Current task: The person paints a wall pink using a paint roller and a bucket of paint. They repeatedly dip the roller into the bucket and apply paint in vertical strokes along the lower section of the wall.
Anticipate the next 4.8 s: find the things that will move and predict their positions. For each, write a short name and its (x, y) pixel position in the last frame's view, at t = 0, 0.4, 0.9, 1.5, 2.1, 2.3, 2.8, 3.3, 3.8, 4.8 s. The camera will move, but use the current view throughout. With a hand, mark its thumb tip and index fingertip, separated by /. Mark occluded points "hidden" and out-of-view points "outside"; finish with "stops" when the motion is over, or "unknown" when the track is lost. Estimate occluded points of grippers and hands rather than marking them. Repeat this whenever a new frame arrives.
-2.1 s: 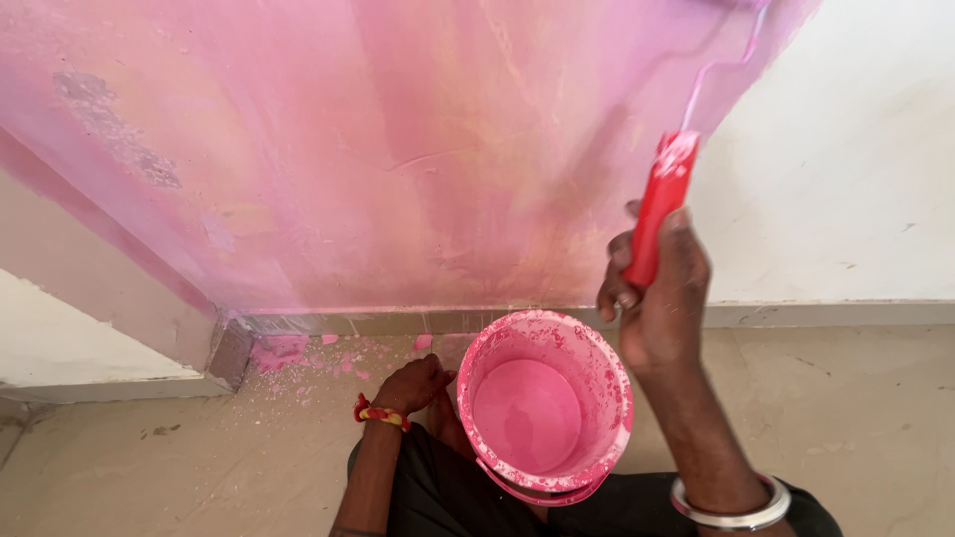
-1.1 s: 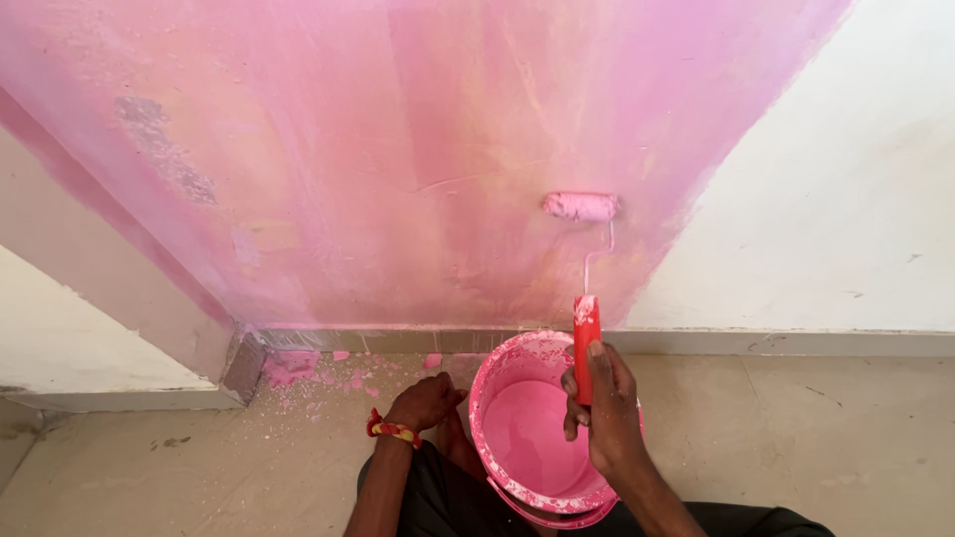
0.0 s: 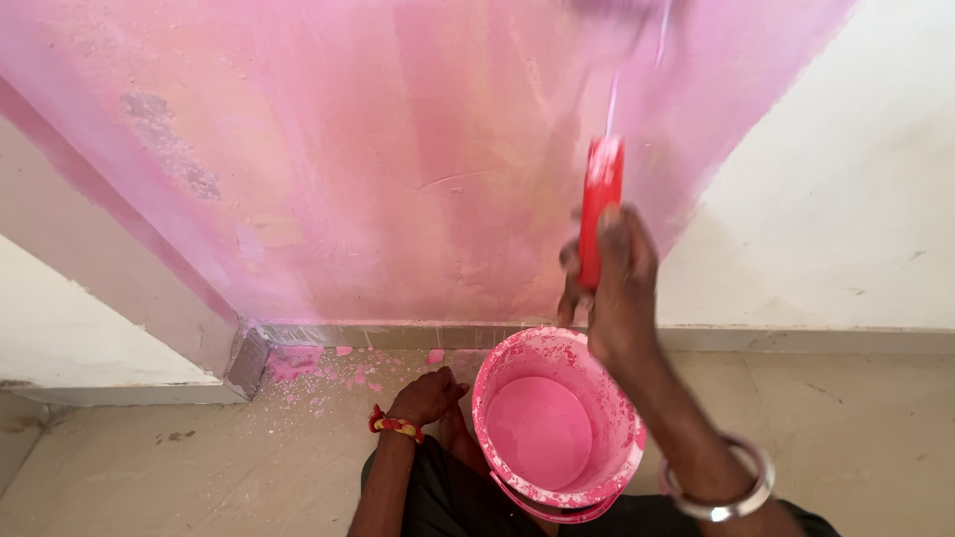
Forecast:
small paint roller with red handle: (606, 152) (557, 257) (548, 286) (533, 279) (508, 130) (502, 97) (490, 165) (498, 255) (453, 52) (448, 203)
left hand: (468, 385)/(450, 388) (468, 385)/(449, 388) (440, 339)/(434, 348) (542, 319)/(553, 326) (516, 180)/(529, 181) (512, 148)/(527, 151) (509, 206)/(532, 216) (505, 278)/(524, 295) (464, 111)/(487, 133) (457, 237)/(468, 250)
right hand: (614, 222)/(579, 227) (569, 306)/(540, 314) (557, 321)/(543, 324) (563, 317)/(547, 299) (693, 366)/(712, 345) (680, 360)/(698, 341) (675, 374)/(691, 357) (669, 381)/(682, 365) (663, 379)/(674, 366) (659, 379)/(665, 367)

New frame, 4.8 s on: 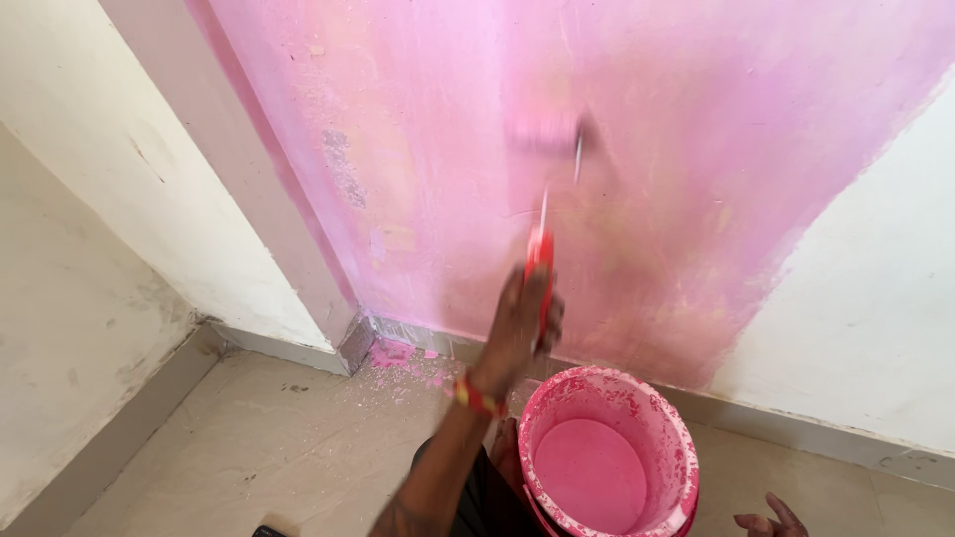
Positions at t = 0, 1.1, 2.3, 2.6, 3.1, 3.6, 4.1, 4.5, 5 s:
small paint roller with red handle: (540, 239) (523, 230) (499, 347) (498, 323) (541, 124) (501, 361) (545, 191) (568, 192) (556, 285)
left hand: (541, 268)/(553, 283) (522, 266)/(534, 292) (503, 353)/(506, 387) (501, 333)/(506, 363) (543, 143)/(540, 189) (504, 372)/(504, 406) (544, 212)/(540, 251) (571, 219)/(577, 250) (563, 299)/(572, 326)
right hand: (756, 470)/(770, 462) (747, 459)/(754, 453) (752, 505)/(752, 486) (751, 506)/(749, 491) (764, 534)/(758, 521) (748, 531)/(741, 516) (749, 533)/(739, 517) outside/(743, 522) (742, 522)/(732, 508)

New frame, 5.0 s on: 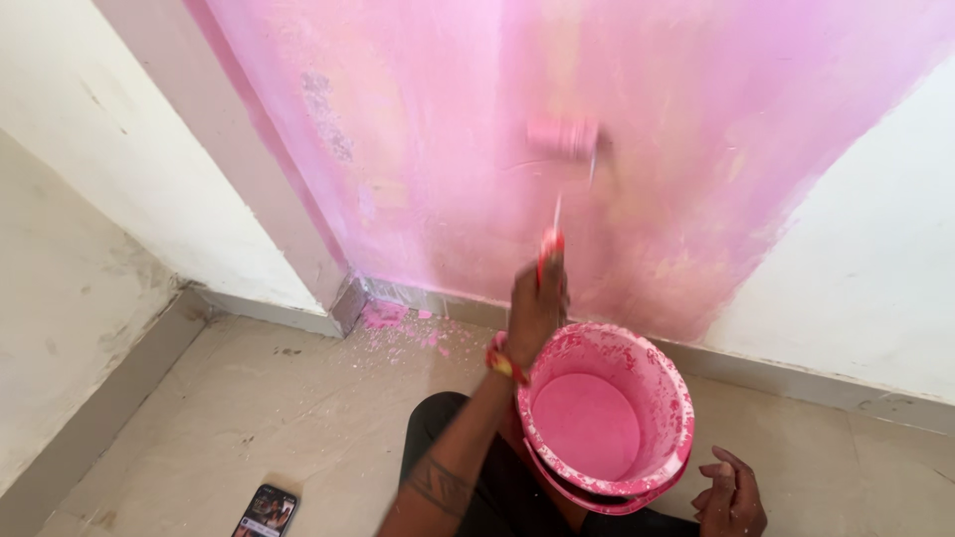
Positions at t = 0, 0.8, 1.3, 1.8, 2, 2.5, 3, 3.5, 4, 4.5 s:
small paint roller with red handle: (552, 240) (598, 270) (665, 191) (712, 287) (689, 323) (769, 238) (750, 249) (678, 338) (742, 262) (673, 332)
left hand: (559, 254)/(568, 282) (584, 281)/(619, 310) (571, 284)/(565, 285) (553, 346)/(551, 353) (549, 342)/(548, 360) (540, 344)/(536, 359) (531, 344)/(533, 351) (533, 345)/(530, 359) stops
right hand: (726, 463)/(716, 451) (628, 319)/(642, 284) (673, 256)/(675, 234) (714, 338)/(687, 341) (693, 378)/(678, 373) (758, 298)/(734, 285) (739, 315)/(718, 301) (682, 384)/(659, 380) (730, 318)/(698, 297) (677, 375)/(648, 381)

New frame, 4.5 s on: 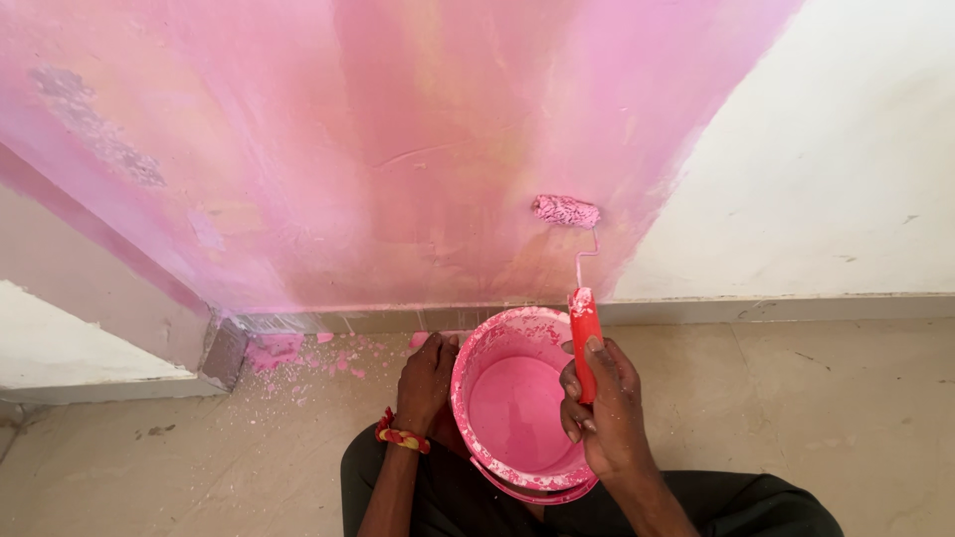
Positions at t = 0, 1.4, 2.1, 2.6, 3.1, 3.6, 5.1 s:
small paint roller with red handle: (582, 298) (622, 193) (599, 253) (586, 267) (609, 215) (575, 305) (587, 260)
left hand: (452, 338)/(449, 350) (449, 340)/(449, 350) (457, 341)/(465, 356) (464, 340)/(469, 358) (459, 342)/(471, 351) stops
right hand: (594, 341)/(568, 351) (625, 259)/(590, 257) (604, 303)/(584, 307) (591, 310)/(570, 316) (612, 268)/(581, 275) (583, 339)/(559, 352) (590, 303)/(564, 313)

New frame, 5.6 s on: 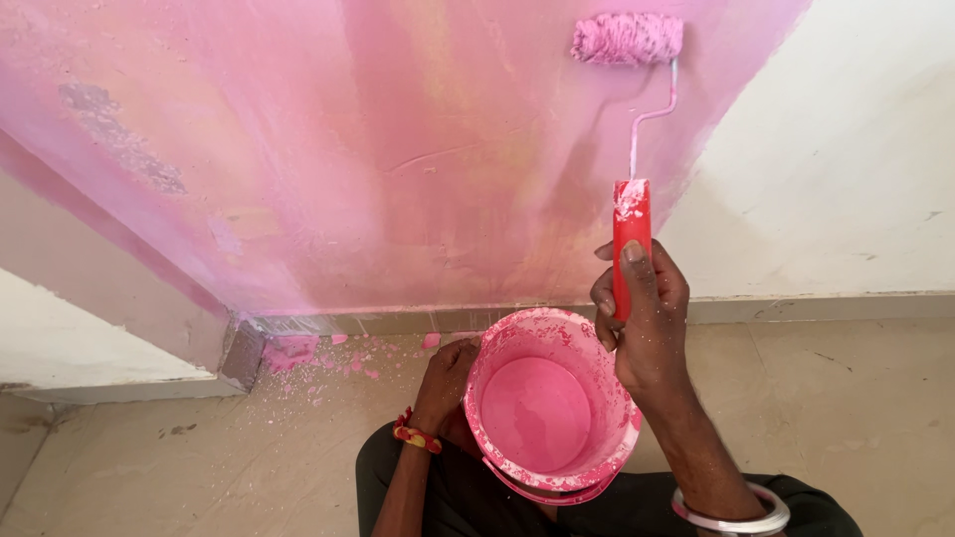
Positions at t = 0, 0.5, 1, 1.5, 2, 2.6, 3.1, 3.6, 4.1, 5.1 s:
small paint roller with red handle: (631, 194) (605, 280) (593, 304) (615, 282) (621, 271) (615, 279) (622, 250) (625, 229) (582, 302) (650, 224)
right hand: (635, 254)/(604, 264) (613, 322)/(586, 330) (605, 336)/(578, 349) (624, 318)/(594, 332) (628, 311)/(602, 323) (621, 314)/(599, 332) (630, 295)/(601, 306) (627, 279)/(598, 288) (588, 336)/(566, 355) (659, 280)/(618, 287)

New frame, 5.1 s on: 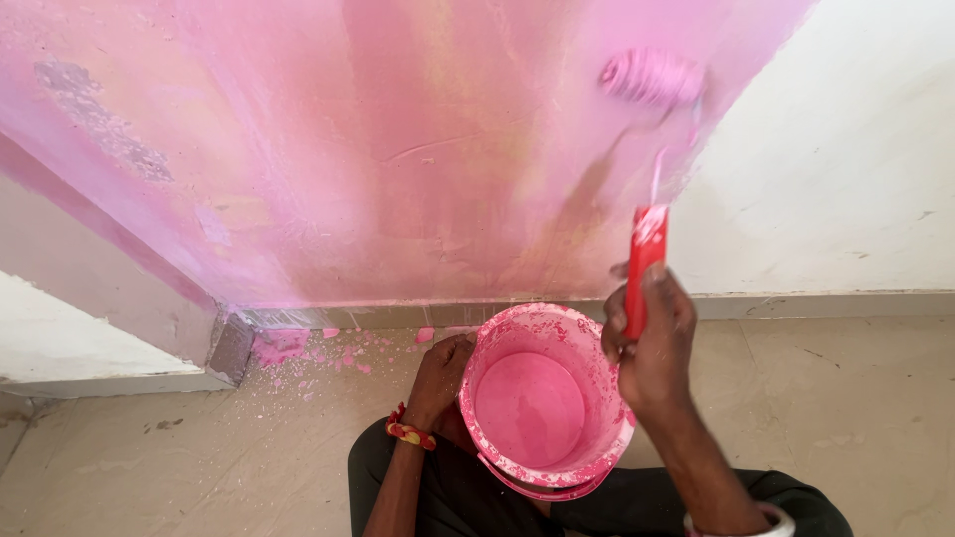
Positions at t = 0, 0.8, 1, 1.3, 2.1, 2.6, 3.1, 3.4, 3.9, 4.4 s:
small paint roller with red handle: (649, 219) (644, 252) (606, 318) (625, 306) (626, 279) (602, 303) (621, 314) (613, 300) (613, 303) (617, 307)
right hand: (657, 276)/(615, 282) (659, 300)/(628, 303) (620, 350)/(596, 359) (647, 342)/(618, 349) (636, 330)/(612, 329) (615, 340)/(594, 348) (634, 348)/(618, 351) stops

